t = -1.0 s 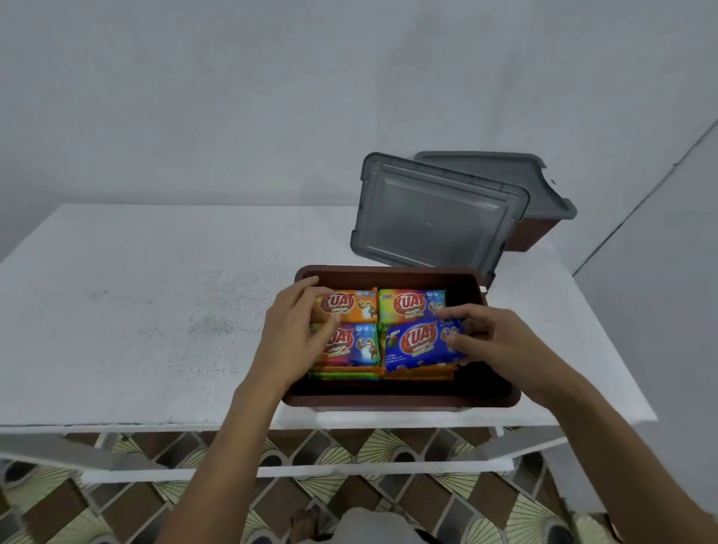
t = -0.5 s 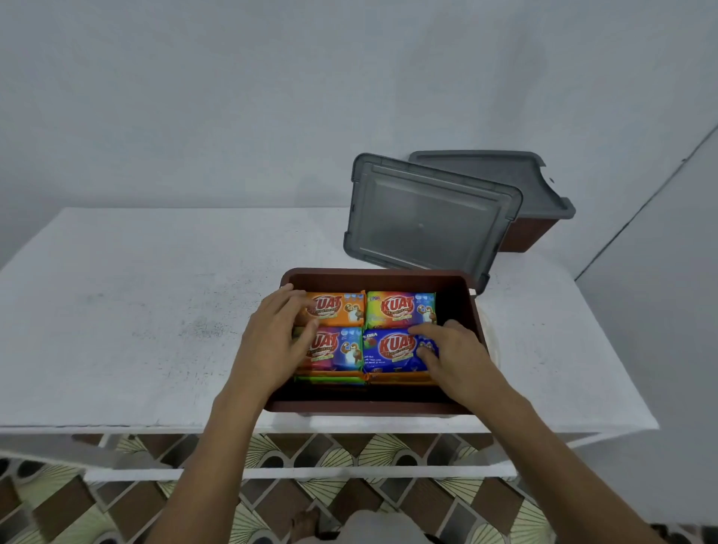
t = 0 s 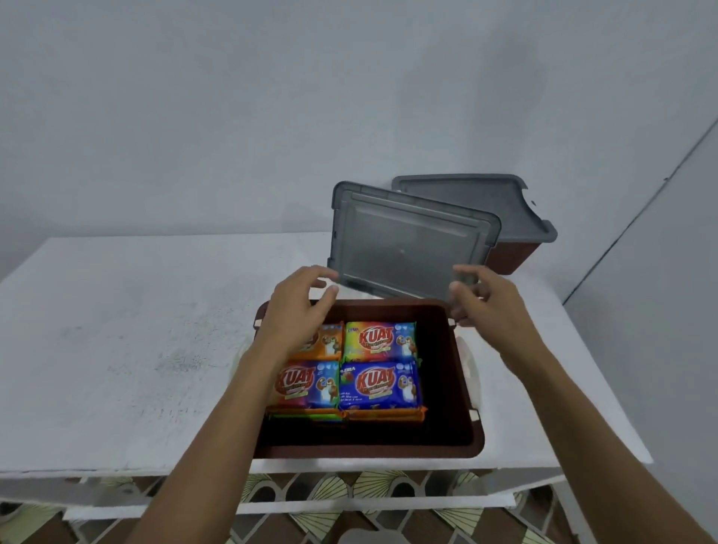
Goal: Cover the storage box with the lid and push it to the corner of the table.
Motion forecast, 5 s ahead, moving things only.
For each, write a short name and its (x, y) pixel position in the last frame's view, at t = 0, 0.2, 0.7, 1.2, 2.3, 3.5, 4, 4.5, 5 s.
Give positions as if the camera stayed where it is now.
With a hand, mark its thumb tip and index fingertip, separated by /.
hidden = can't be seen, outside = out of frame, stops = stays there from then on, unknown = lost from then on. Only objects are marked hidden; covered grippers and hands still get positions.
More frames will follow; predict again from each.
gray plastic lid: (413, 245) (413, 245) (410, 250) (376, 268) (355, 373) (359, 369) (447, 319) (496, 299) (495, 297)
brown storage box with soap: (365, 379) (365, 379) (365, 379) (365, 379) (365, 379) (360, 386) (447, 334) (495, 315) (494, 318)
left hand: (336, 285)/(337, 273) (335, 243)/(328, 233) (329, 213)/(332, 225) (237, 236)/(261, 252) (256, 358)/(245, 341) (270, 351)/(262, 326) (375, 303)/(353, 282) (439, 279)/(415, 263) (433, 280)/(412, 256)
right hand: (454, 282)/(452, 268) (488, 255)/(490, 254) (501, 248)/(476, 267) (480, 265)/(455, 279) (450, 367)/(471, 324) (429, 362)/(453, 311) (499, 301)/(517, 267) (551, 277)/(567, 248) (552, 274)/(567, 247)

